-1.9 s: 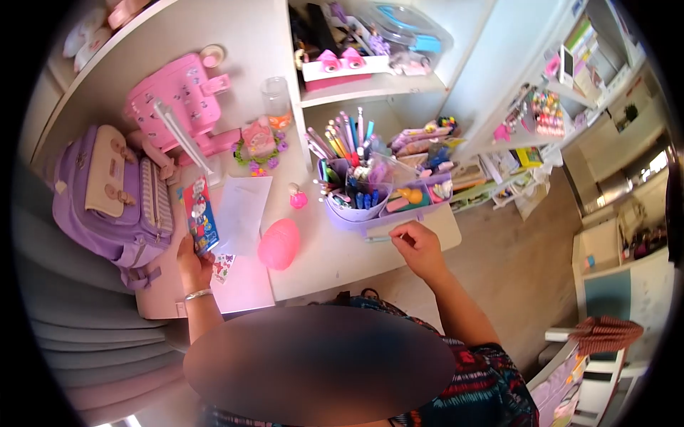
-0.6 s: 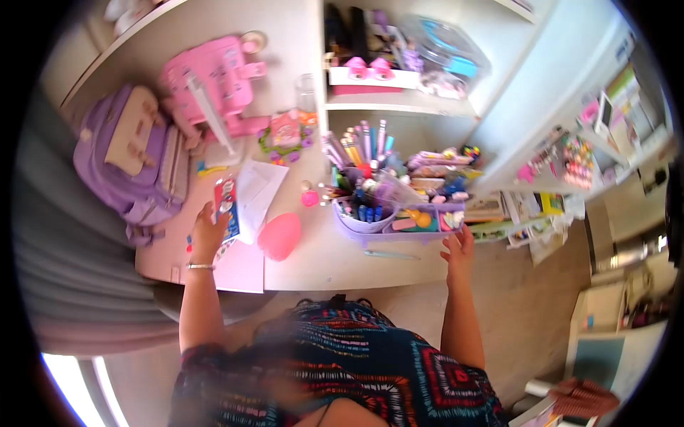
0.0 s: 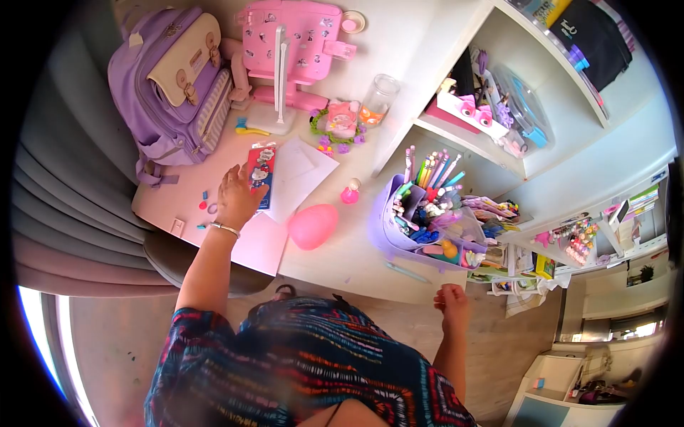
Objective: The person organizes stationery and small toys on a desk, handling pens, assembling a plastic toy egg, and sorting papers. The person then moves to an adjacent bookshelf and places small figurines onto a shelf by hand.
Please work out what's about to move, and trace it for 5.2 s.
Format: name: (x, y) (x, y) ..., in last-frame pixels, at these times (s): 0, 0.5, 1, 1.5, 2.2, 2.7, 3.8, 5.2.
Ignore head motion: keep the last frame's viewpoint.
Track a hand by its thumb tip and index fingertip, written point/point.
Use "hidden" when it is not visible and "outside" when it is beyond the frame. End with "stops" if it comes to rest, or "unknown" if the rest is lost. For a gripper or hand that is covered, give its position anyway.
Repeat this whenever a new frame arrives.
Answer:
green wreath with purple flowers: (337, 133) (337, 133) (337, 133) (323, 125) (336, 135) stops
left hand: (262, 188)/(245, 162) (268, 202)/(257, 175) (266, 204)/(254, 174) (268, 202)/(256, 174) (269, 201)/(256, 175) (270, 202)/(257, 175) (266, 200)/(253, 176) (264, 200)/(251, 177)
right hand: (446, 286)/(444, 287) (330, 237)/(332, 232) (335, 119)/(344, 113) (329, 129)/(353, 116) (352, 99)/(379, 89) (363, 103)/(376, 101) (271, 104)/(282, 84) (374, 338)/(370, 324)

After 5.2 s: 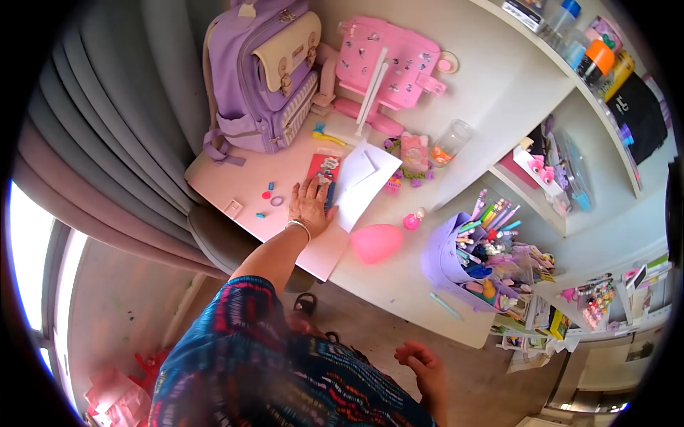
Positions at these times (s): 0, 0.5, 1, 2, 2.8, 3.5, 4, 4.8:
right hand: (409, 358)/(407, 344) (397, 346)/(396, 331) (362, 330)/(364, 313) (476, 308)/(475, 306) (475, 280)/(476, 279) (478, 271)/(479, 268) (476, 273)/(479, 270) (458, 275)/(474, 266)

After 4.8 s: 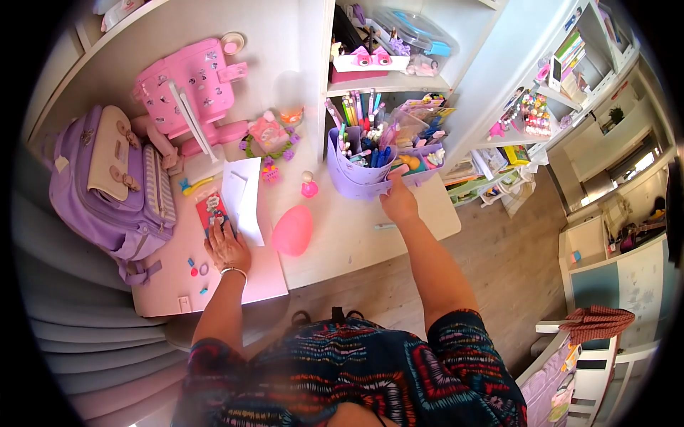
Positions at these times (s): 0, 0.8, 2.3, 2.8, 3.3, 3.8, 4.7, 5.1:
red and blue cartoon packet: (213, 213) (213, 213) (213, 213) (213, 213) (213, 213) (219, 223) (295, 197) (314, 203)
pink plastic egg: (293, 231) (293, 231) (293, 231) (288, 233) (316, 248) (378, 290) (380, 290) (391, 306)
left hand: (237, 236)/(225, 222) (237, 233)/(223, 220) (238, 233)/(224, 220) (237, 233)/(224, 220) (233, 236)/(216, 222) (223, 223)/(196, 214) (281, 204)/(278, 198) (306, 188)/(315, 185)
right hand: (382, 195)/(390, 177) (390, 216)/(396, 203) (306, 205)/(302, 178) (275, 234)/(303, 193) (308, 256)/(322, 218) (375, 295)/(383, 265) (380, 293)/(388, 267) (392, 309)/(401, 285)

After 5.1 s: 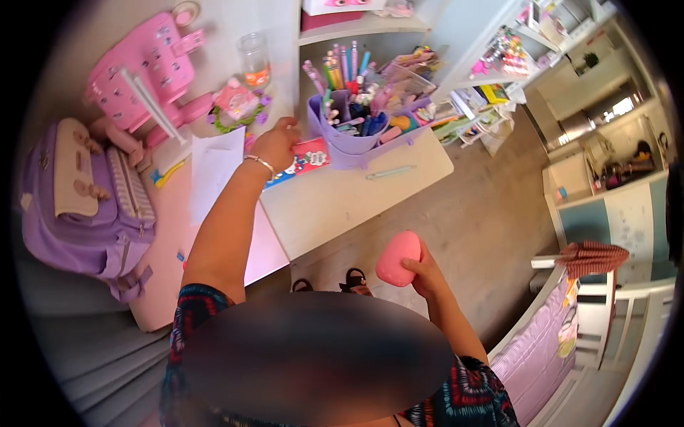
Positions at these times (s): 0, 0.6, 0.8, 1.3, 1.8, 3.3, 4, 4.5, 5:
pink plastic egg: (399, 258) (452, 256) (494, 248) (519, 191) (522, 140) hidden hidden (481, 40) (480, 37)
left hand: (288, 148)/(297, 144) (297, 143)/(300, 140) (287, 151)/(291, 151) (417, 201)/(421, 195) (463, 144)/(471, 140) (495, 167)/(499, 167) (500, 145)/(490, 141) (500, 138)/(501, 138) (503, 139)/(505, 138)
right hand: (403, 261)/(406, 235) (453, 260)/(452, 235) (496, 251)/(492, 231) (521, 192)/(517, 177) (526, 138)/(518, 132) (449, 8)/(440, 6) (462, 11)/(457, 6) (476, 45)/(486, 35) (482, 53)/(486, 42)

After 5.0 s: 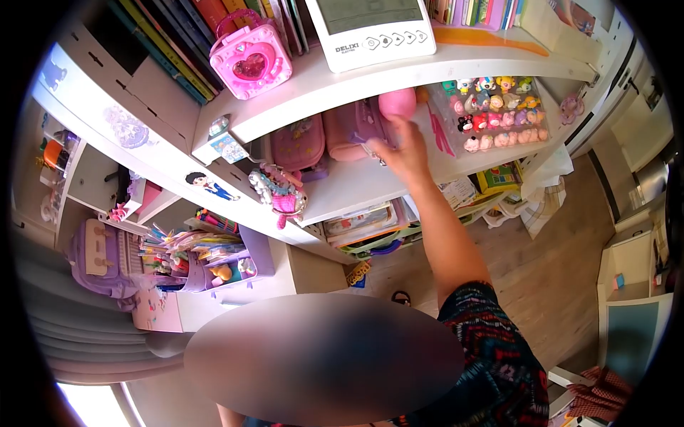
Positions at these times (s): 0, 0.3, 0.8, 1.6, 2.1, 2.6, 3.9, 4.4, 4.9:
red and blue cartoon packet: hidden hidden hidden (321, 303) (342, 300) (317, 295) (356, 128) hidden hidden
small pink bottle with a cream cap: hidden hidden hidden (312, 286) (372, 204) (415, 131) (419, 123) stops
translucent purple pencil pouch: (370, 125) (363, 117) (326, 120) (315, 136) (315, 136) (315, 136) (315, 136) (315, 136) hidden
left hand: (248, 339)/(246, 340) (250, 338)/(248, 338) (256, 339)/(255, 339) (292, 311)/(294, 307) (301, 317)/(299, 314) (291, 307)/(291, 304) (322, 313)/(311, 293) (316, 343)/(309, 330) (270, 367)/(267, 355)
right hand: (373, 144)/(394, 112) (374, 132)/(376, 125) (323, 148)/(310, 142) (317, 294)/(295, 266) (365, 212)/(366, 199) (415, 132)/(423, 124) (360, 141)/(375, 110) (365, 126)/(370, 108) (288, 285)/(292, 285)

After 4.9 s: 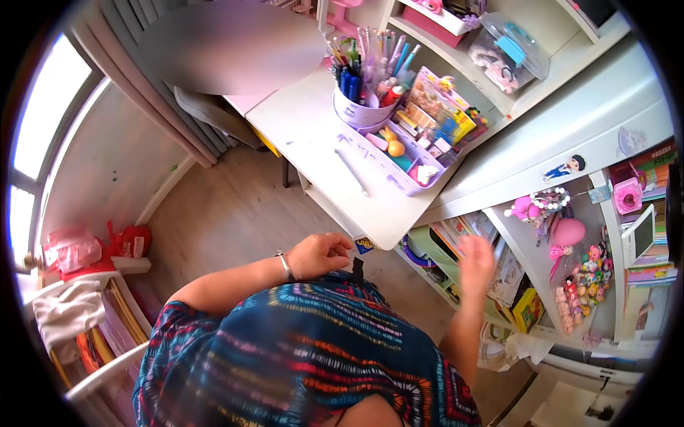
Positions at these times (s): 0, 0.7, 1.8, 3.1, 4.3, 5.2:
light blue pen: (351, 172) (343, 162) (311, 145) hidden hidden hidden
white paper sheets: hidden (280, 43) (301, 38) (297, 54) (308, 104) (310, 135)
pink and yellow flower toy: hidden (334, 63) (334, 63) (334, 63) (327, 49) (301, 67)
left hand: (346, 263)/(349, 248) (249, 206)/(252, 199) (275, 54)/(286, 48) (280, 39)/(284, 40) (320, 43)/(324, 46) (292, 68)/(305, 65)
right hand: (468, 239)/(463, 240) (348, 178)/(351, 168) (310, 153)/(314, 146) (294, 69)/(306, 65) (310, 123)/(316, 114) (320, 157)/(324, 149)

